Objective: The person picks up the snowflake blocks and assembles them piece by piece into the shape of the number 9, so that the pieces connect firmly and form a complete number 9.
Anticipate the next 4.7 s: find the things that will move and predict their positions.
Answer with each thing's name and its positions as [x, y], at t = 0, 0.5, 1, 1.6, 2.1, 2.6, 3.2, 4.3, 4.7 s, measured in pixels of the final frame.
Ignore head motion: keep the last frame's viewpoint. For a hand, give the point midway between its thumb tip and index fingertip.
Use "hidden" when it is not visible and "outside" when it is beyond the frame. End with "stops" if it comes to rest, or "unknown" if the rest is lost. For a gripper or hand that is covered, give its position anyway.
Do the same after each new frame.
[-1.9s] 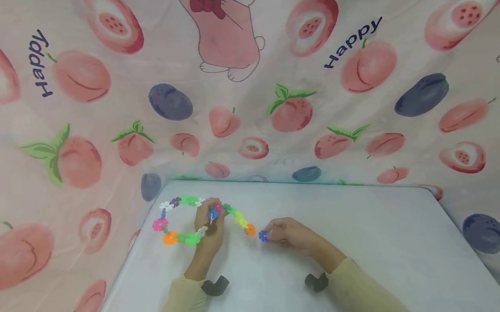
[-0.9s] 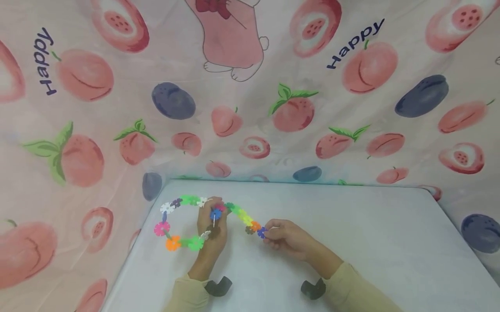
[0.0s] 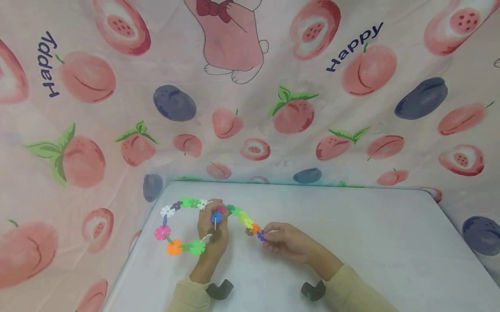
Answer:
multicolored snowflake block assembly: [217, 217] [211, 215] stops
dark blue snowflake block: [262, 235] [258, 233] [257, 234] [257, 234] [255, 234] [252, 232] [251, 227] [255, 225] [255, 225]
brown snowflake block: [249, 232] [249, 232] [249, 232] [249, 232] hidden hidden [265, 230] [261, 229] [262, 227]
left hand: [227, 207] [221, 206] [222, 206] [222, 206] [219, 206] stops
right hand: [263, 237] [264, 227] [257, 227] [252, 231] [255, 228] [258, 228] [268, 230] stops

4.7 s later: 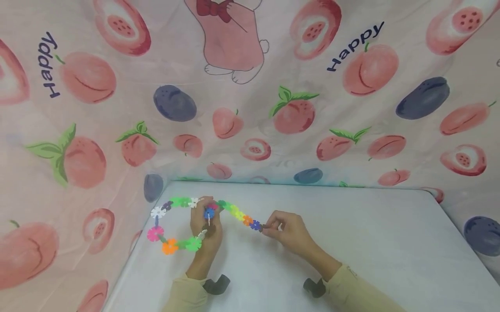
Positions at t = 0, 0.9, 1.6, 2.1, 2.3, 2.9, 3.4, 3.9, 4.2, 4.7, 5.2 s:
multicolored snowflake block assembly: [209, 213] [215, 211] [244, 230] [262, 240] [264, 236] [266, 223] [274, 219] [280, 215] [280, 219] [286, 225] [290, 236]
dark blue snowflake block: [255, 225] [258, 237] [259, 292] [258, 303] [253, 300] [248, 280] [250, 267] [252, 255] [252, 253] [256, 251] hidden
brown snowflake block: [263, 227] [264, 244] [260, 305] hidden hidden hidden [247, 277] hidden hidden hidden hidden
left hand: [217, 204] [226, 204] [260, 230] [279, 243] [276, 232] [275, 234] [273, 250] [270, 251] [270, 251] [270, 256] [278, 269]
right hand: [265, 230] [266, 239] [269, 206] [263, 206] [267, 202] [280, 193] [290, 190] [297, 188] [296, 190] [301, 198] [301, 208]

